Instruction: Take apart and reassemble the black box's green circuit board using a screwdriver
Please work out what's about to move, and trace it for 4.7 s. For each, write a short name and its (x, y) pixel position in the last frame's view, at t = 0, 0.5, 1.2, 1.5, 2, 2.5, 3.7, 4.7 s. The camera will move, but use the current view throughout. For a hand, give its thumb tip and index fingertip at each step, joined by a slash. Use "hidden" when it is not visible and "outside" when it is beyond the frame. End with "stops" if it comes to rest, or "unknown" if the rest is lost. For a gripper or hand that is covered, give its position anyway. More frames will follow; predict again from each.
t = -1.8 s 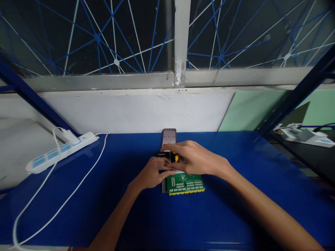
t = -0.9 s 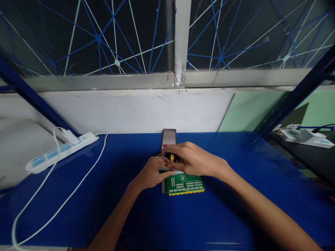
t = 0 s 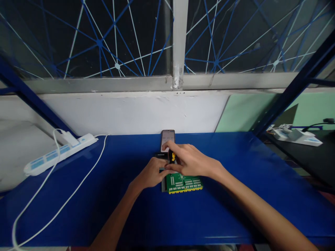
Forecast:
black and yellow screwdriver: (172, 156) (175, 154) (216, 157) (213, 157) (241, 168) stops
green circuit board on its base plate: (183, 182) (183, 182) (183, 182) (183, 182) (182, 182) (181, 181) (170, 164) (170, 165)
left hand: (175, 170)/(173, 176) (175, 170)/(177, 174) (169, 172)/(171, 171) (170, 171)/(168, 176) (170, 167)/(172, 169) (170, 166)/(172, 166) (159, 158)/(162, 156) (160, 159)/(163, 158)
right hand: (170, 164)/(164, 153) (171, 162)/(169, 150) (210, 155)/(209, 147) (206, 155)/(207, 147) (195, 179)/(196, 170) (194, 179)/(199, 173) (184, 160)/(184, 156) (184, 160)/(182, 155)

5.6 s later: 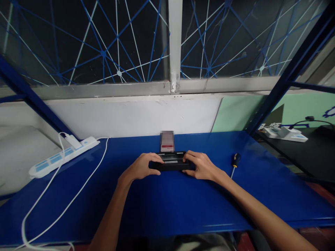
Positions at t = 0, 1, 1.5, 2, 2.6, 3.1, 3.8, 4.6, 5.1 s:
black box case: (172, 157) (172, 157) (172, 157) (172, 157) (174, 161) (175, 162) (175, 162) (172, 164) (180, 164)
left hand: (161, 174)/(166, 164) (158, 176)/(166, 161) (158, 179)/(160, 160) (159, 179)/(161, 160) (158, 174)/(160, 159) (159, 173)/(161, 158) (159, 173)/(161, 157) (163, 177)/(164, 156) (188, 176)/(188, 157)
right hand: (185, 170)/(184, 163) (185, 176)/(183, 161) (186, 177)/(183, 157) (188, 175)/(185, 157) (187, 171)/(184, 156) (187, 172)/(184, 156) (186, 170)/(183, 156) (222, 145)/(227, 142) (233, 157)/(240, 156)

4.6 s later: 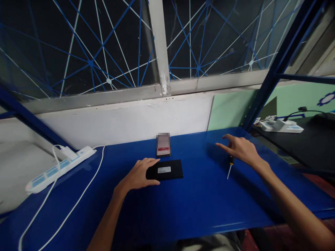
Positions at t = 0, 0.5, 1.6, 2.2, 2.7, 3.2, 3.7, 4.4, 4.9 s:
black and yellow screwdriver: (231, 164) (233, 167) (199, 144) (197, 143) (197, 144) (196, 145) (200, 141) (201, 138) (203, 142)
black box case: (165, 169) (172, 169) (173, 167) (172, 166) (174, 167) (176, 168) (175, 167) (175, 161) (175, 162)
left hand: (159, 182)/(160, 160) (185, 179)/(184, 159) (185, 175)/(183, 160) (184, 167)/(182, 164) (180, 162)/(180, 165) (180, 163)/(183, 164) (184, 175)/(182, 157) (183, 169)/(179, 149) (184, 170)/(180, 149)
right hand: (216, 144)/(222, 141) (230, 155)/(237, 153) (199, 143)/(199, 136) (201, 140)/(201, 134) (199, 142)/(199, 135) (197, 145)/(198, 136) (203, 138)/(204, 132) (205, 136)/(205, 130) (202, 137)/(204, 137)

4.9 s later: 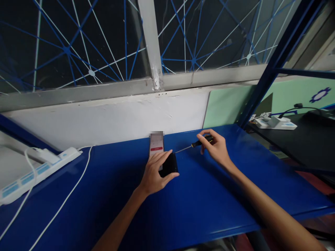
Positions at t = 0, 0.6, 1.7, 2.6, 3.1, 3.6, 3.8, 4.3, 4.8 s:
black and yellow screwdriver: (198, 144) (196, 152) (195, 156) stops
black box case: (168, 165) (167, 170) stops
left hand: (178, 173)/(173, 151) (178, 178)/(175, 153) (178, 182)/(177, 157) (178, 182)/(177, 157) (178, 182)/(178, 156) (178, 183)/(178, 157) (178, 183)/(178, 157) (178, 183)/(178, 158) (177, 180)/(176, 155)
right hand: (198, 137)/(200, 136) (196, 153)/(199, 152) (195, 153)/(202, 159) (195, 152)/(202, 159) (195, 153)/(199, 158) (194, 152)/(200, 159) (196, 161)/(198, 156) (194, 162)/(197, 157) (192, 156)/(197, 160)

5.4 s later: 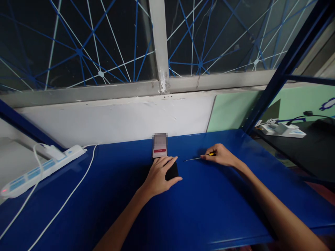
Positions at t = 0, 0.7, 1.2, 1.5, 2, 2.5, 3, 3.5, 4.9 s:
black and yellow screwdriver: (204, 156) (198, 162) (199, 162) (198, 163) (198, 163) (198, 161) (202, 158) (202, 160) (199, 168)
black box case: (170, 172) (171, 173) (171, 173) (172, 174) (172, 173) (171, 171) (171, 172) (166, 164) (170, 172)
left hand: (181, 178)/(179, 157) (176, 167)/(177, 168) (177, 167)/(176, 169) (176, 168)/(174, 170) (177, 168)/(175, 170) (182, 182)/(179, 162) (179, 182)/(179, 158) (175, 171)/(171, 152) (178, 180)/(179, 161)
right hand: (201, 157)/(211, 163) (194, 163)/(199, 168) (194, 163)/(198, 168) (193, 164)/(197, 168) (193, 166)/(196, 167) (194, 167)/(196, 164) (199, 163)/(201, 161) (199, 164)/(201, 166) (198, 175)/(199, 171)

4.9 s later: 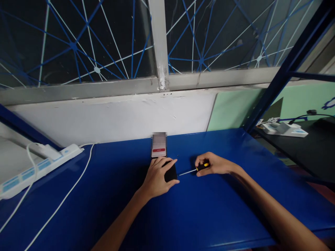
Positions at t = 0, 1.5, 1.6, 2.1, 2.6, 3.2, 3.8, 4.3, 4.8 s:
right hand: (198, 176)/(199, 171) (193, 169)/(197, 173) (193, 167)/(197, 172) (194, 170)/(197, 169) (194, 170)/(197, 171) (194, 169)/(198, 172) (194, 168)/(197, 172) (195, 170)/(198, 172) (194, 173)/(198, 170)

